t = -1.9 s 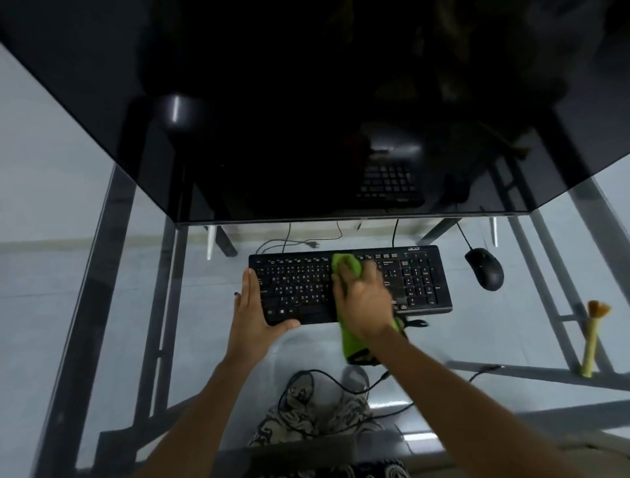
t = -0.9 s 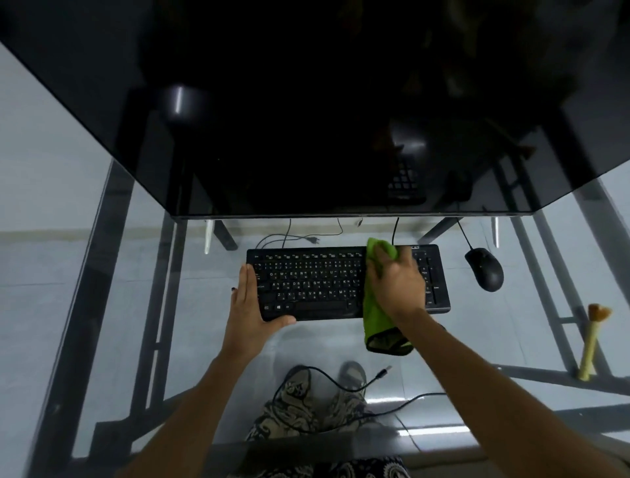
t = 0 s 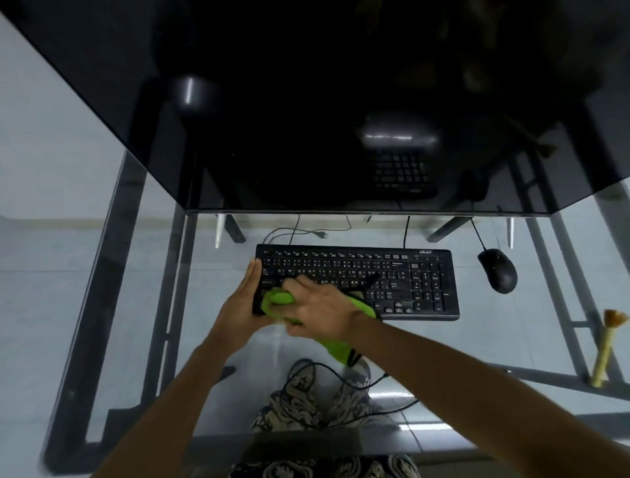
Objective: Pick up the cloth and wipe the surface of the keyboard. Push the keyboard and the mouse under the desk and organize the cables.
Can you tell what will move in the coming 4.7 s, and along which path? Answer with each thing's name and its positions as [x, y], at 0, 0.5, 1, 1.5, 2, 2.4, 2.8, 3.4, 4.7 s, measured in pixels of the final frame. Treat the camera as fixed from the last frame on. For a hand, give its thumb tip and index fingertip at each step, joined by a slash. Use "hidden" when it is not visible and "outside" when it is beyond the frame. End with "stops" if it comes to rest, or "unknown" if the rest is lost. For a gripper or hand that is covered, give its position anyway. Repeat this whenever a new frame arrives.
green cloth: [320, 321] [400, 299] [425, 293] [380, 294] [384, 298] [534, 306] [629, 356] [574, 346] [581, 336]
black keyboard: [356, 282] [356, 282] [356, 282] [356, 282] [356, 282] [356, 282] [356, 282] [356, 282] [356, 235]
left hand: [281, 316]/[256, 258] [289, 314]/[258, 257] [286, 315]/[258, 257] [329, 314]/[316, 272] [347, 295]/[323, 260] [524, 253]/[520, 266] [600, 309]/[596, 302] [566, 362]/[544, 314] [302, 265]/[260, 235]
right hand: [290, 323]/[274, 308] [386, 265]/[392, 243] [408, 270]/[408, 242] [366, 276]/[354, 255] [378, 266]/[365, 240] [558, 256]/[544, 249] outside [563, 343]/[583, 312] [413, 260]/[446, 222]

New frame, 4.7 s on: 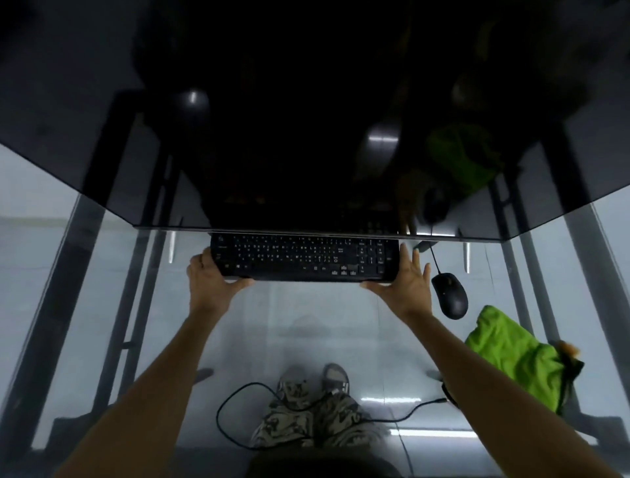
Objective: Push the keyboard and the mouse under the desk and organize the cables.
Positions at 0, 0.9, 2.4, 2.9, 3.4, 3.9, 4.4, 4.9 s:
black mouse: [450, 295] [451, 295] [429, 259] stops
black USB cable: [276, 419] [276, 419] [276, 419] [341, 392] [544, 264] hidden [419, 126] [317, 216]
left hand: [253, 284]/[213, 252] [380, 312]/[370, 289] [308, 342]/[295, 311] [339, 387]/[331, 357] [422, 189]/[399, 214] [432, 103]/[379, 171] [239, 120]/[253, 165] [306, 171]/[332, 176]
right hand: [362, 282]/[401, 245] [444, 307]/[467, 291] [373, 432]/[363, 399] [354, 378]/[355, 362] [484, 184]/[439, 210] [512, 78]/[472, 126] [564, 136]/[534, 153] [334, 227]/[327, 209]

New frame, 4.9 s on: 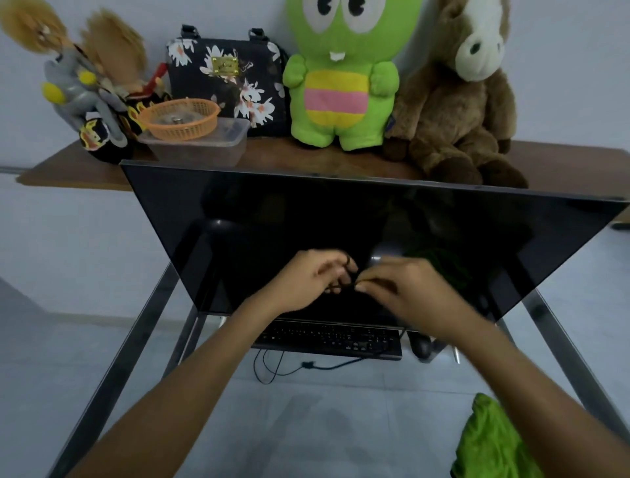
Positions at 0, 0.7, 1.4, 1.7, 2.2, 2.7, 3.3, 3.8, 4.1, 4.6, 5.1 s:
black USB cable: [352, 276] [343, 264] [341, 272] [339, 255] [353, 264] [345, 251] [370, 263] [417, 336] [414, 372] [409, 376] [418, 374]
left hand: [339, 267]/[351, 270] [334, 226]/[343, 233] [341, 260]/[341, 282] [339, 222]/[350, 229] [351, 233]/[348, 270] [343, 234]/[338, 262] [360, 247]/[373, 250] [411, 331]/[417, 324] [412, 364]/[405, 357] [408, 367]/[403, 364] [432, 362]/[424, 354]
right hand: [356, 288]/[352, 282] [345, 287]/[337, 285] [365, 262]/[354, 259] [311, 300]/[305, 303] [360, 248]/[357, 264] [346, 255]/[336, 241] [381, 256]/[368, 258] [430, 326]/[426, 330] [427, 367]/[430, 370] [423, 370]/[425, 371] [445, 361]/[456, 356]

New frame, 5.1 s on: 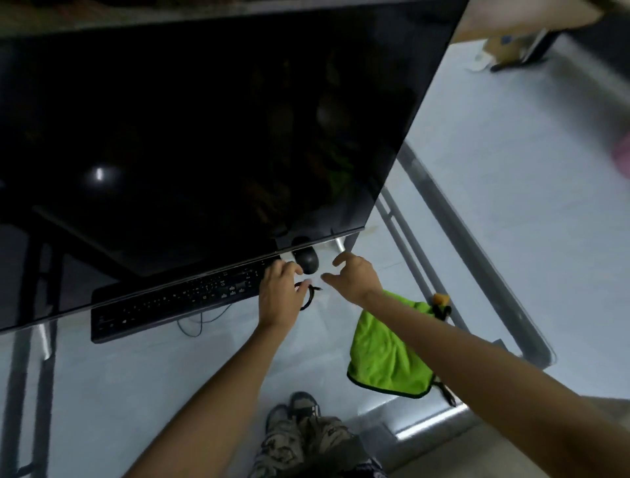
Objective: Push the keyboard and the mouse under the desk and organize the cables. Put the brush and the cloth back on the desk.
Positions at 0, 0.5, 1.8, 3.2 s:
green cloth: [396, 347] [402, 346] [366, 279] outside
small yellow brush: [441, 301] [441, 301] [427, 290] outside
left hand: [310, 281]/[301, 275] [379, 308]/[352, 299] [369, 265]/[367, 255] outside
right hand: [322, 274]/[336, 263] [449, 302]/[461, 315] [425, 275]/[427, 279] outside

